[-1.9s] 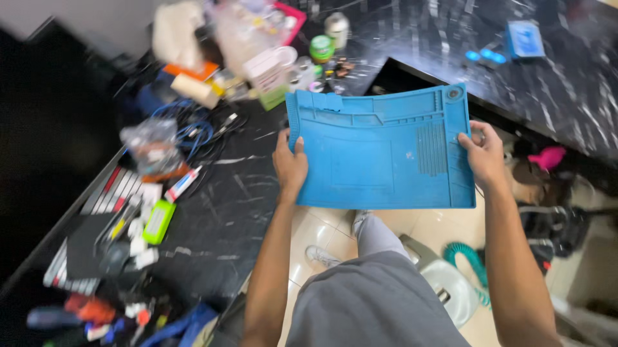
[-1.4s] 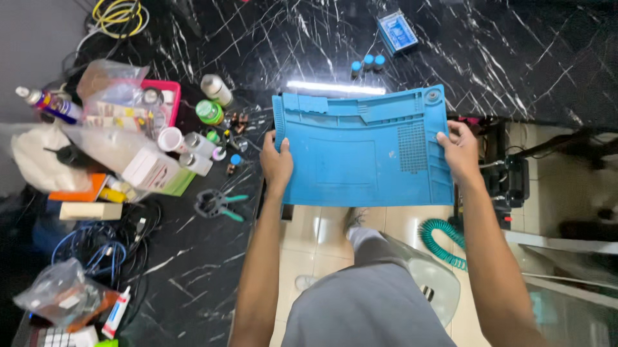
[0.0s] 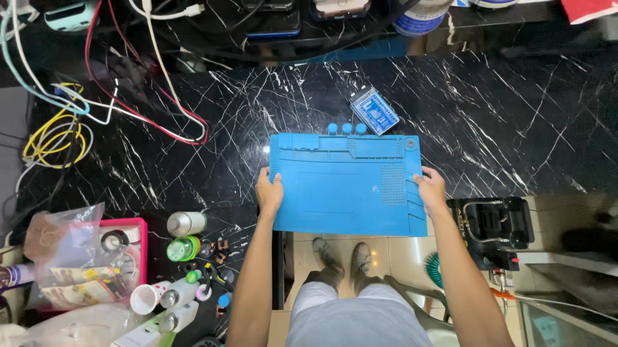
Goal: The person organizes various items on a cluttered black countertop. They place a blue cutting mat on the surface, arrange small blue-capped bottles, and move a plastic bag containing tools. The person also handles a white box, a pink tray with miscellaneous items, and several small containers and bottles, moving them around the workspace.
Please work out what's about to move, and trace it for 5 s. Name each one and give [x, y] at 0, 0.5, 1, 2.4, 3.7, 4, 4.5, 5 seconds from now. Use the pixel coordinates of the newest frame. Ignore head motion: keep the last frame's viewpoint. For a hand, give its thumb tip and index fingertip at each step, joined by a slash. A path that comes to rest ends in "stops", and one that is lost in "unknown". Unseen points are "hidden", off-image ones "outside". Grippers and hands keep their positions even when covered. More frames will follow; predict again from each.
blue silicone work mat: [348, 184] [344, 156] [337, 141] [286, 155] [333, 153] [338, 151] stops
left hand: [276, 174]/[274, 171] [275, 149]/[272, 146] [270, 134]/[267, 131] [352, 185]/[338, 174] [269, 171]/[258, 166] [276, 171]/[265, 164] [284, 193]/[274, 176] [294, 198]/[278, 188]
right hand: [411, 175]/[417, 166] [406, 147]/[414, 140] [400, 129]/[405, 122] [368, 169]/[369, 154] [404, 150]/[408, 149] [401, 157]/[409, 145] [400, 176]/[409, 159] [401, 180]/[411, 161]

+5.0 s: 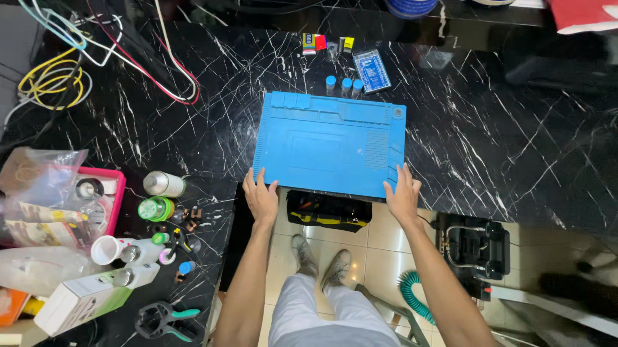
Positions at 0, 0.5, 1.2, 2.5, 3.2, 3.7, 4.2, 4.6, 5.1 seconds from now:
blue-capped vial: [330, 84] [330, 84] [330, 84] [330, 84] [331, 86] [335, 90] [299, 115] hidden hidden
blue-capped vial: [346, 87] [346, 87] [346, 87] [346, 87] [346, 87] [345, 89] [307, 116] hidden hidden
blue-capped vial: [357, 88] [357, 88] [357, 88] [357, 88] [357, 88] [355, 89] [314, 117] hidden hidden
left hand: [276, 182]/[262, 170] [276, 179]/[263, 166] [294, 131]/[296, 121] [360, 95]/[362, 80] [341, 97]/[333, 71] [338, 94]/[337, 76] [249, 125]/[253, 130] [195, 228]/[191, 214] outside
right hand: [386, 184]/[398, 168] [384, 186]/[398, 167] [382, 145]/[399, 125] [373, 87]/[393, 63] [380, 78]/[383, 59] [351, 95]/[351, 79] [261, 133]/[271, 148] [198, 233]/[194, 222] outside/[124, 346]

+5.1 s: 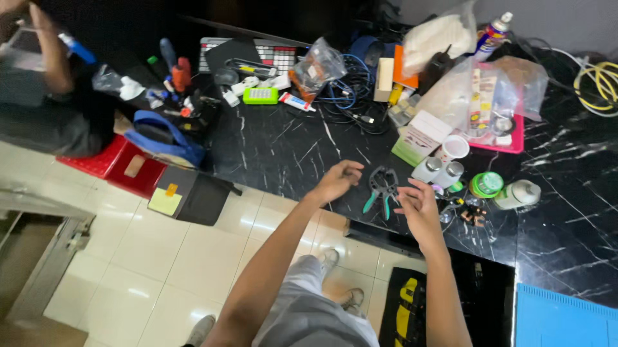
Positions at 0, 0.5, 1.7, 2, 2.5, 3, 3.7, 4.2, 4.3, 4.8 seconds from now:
lime green box: [260, 95] [260, 95] [262, 105] [273, 118] stops
slim tool case with yellow label: [251, 68] [251, 68] [251, 68] [253, 65] [271, 58] [272, 104] [290, 120] [305, 118] [312, 120] [411, 162]
clear and orange plastic bag of tools: [317, 70] [317, 70] [317, 70] [317, 70] [317, 70] [319, 67] [373, 43] [329, 111] [334, 118] [432, 181]
left hand: [357, 177]/[361, 168] [271, 150]/[272, 145] [260, 97]/[248, 94] [256, 84]/[256, 63] [271, 65]/[263, 44] [284, 93]/[277, 97] [290, 99]/[289, 102] [319, 85]/[324, 98] [334, 122]/[334, 106] [426, 189]/[431, 165]
right hand: [402, 195]/[410, 182] [287, 156]/[292, 143] [273, 120]/[272, 100] [268, 125]/[276, 107] [305, 96]/[318, 96] [321, 87]/[323, 87] [377, 73]/[377, 73] [348, 124]/[348, 125] [351, 127]/[354, 129] [442, 183]/[441, 179]

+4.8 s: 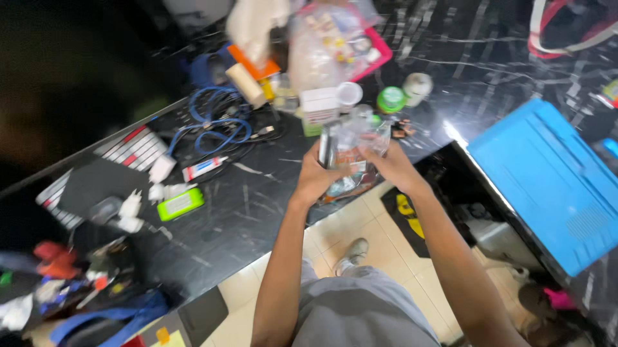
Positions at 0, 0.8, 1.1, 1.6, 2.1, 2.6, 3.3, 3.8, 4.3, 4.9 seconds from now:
slim tool case with yellow label: [327, 154] [488, 146] [465, 182] [481, 201] [494, 207] [570, 244] [584, 246] [495, 139] [494, 142] [500, 145]
clear and orange plastic bag of tools: [355, 156] [519, 191] [509, 220] [609, 224] [546, 178] stops
left hand: [358, 167]/[342, 142] [521, 156]/[504, 157] [499, 186]/[489, 187] [521, 197]/[509, 196] [532, 197]/[519, 198] [608, 221]/[602, 237] [607, 246]/[586, 228] [496, 149]/[480, 146] [488, 165]/[476, 148] [339, 140]/[310, 130]
right hand: [362, 148]/[358, 144] [546, 185]/[528, 191] [531, 223]/[504, 229] outside [559, 194]/[545, 200] [586, 253]/[585, 248] outside [580, 195]/[573, 189] [534, 181]/[528, 175] [399, 157]/[396, 150]

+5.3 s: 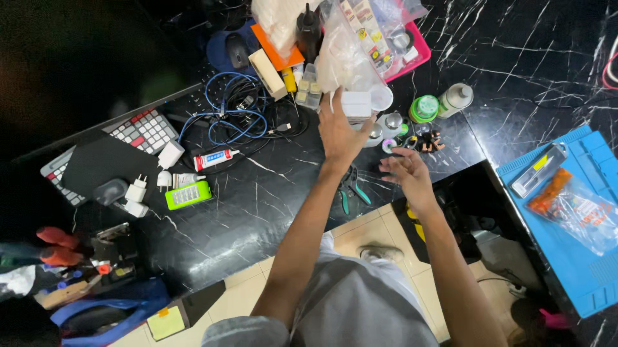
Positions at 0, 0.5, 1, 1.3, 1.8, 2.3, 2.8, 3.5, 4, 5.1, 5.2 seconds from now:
white and green carton: [354, 106] [337, 115] [331, 124] stops
bunch of small copper and black clamps: [430, 142] [425, 141] [420, 141] [423, 146] [428, 150] [429, 149] [441, 160] [493, 208] [568, 267] [572, 270] [578, 272]
left hand: [372, 119]/[339, 85] [348, 130]/[333, 91] [400, 160]/[409, 130] [406, 172]/[412, 150] [419, 172]/[423, 152] [430, 166]/[436, 148] [449, 159]/[459, 141] [524, 201]/[535, 195] [604, 281]/[590, 272] [591, 284]/[602, 276] [590, 284]/[602, 277]
right hand: [392, 159]/[392, 151] [403, 139]/[408, 119] [420, 143]/[420, 108] [422, 155]/[427, 128] [424, 151]/[436, 141] [445, 132]/[439, 135] [461, 145]/[438, 148] [521, 195]/[498, 199] [598, 283]/[593, 277] [603, 281]/[597, 283] [604, 284]/[608, 287]

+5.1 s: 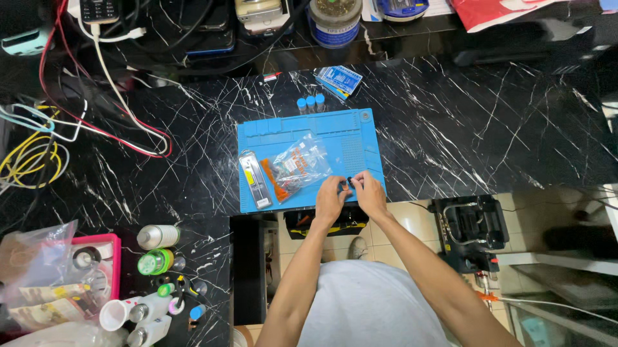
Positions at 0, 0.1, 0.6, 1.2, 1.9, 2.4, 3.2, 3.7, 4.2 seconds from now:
left hand: [351, 191]/[346, 182] [352, 190]/[346, 181] [352, 189]/[344, 175] [350, 186]/[344, 176] [348, 190]/[349, 179] [351, 186]/[350, 179] [351, 191]/[346, 179] [342, 197]/[329, 176] [250, 240]/[251, 228]
right hand: [352, 180]/[355, 181] [353, 182]/[358, 178] [351, 183]/[351, 174] [350, 181]/[349, 175] [348, 190]/[351, 180] [362, 190]/[364, 177] [355, 184]/[350, 178] [359, 188]/[350, 176] [253, 217]/[245, 209]

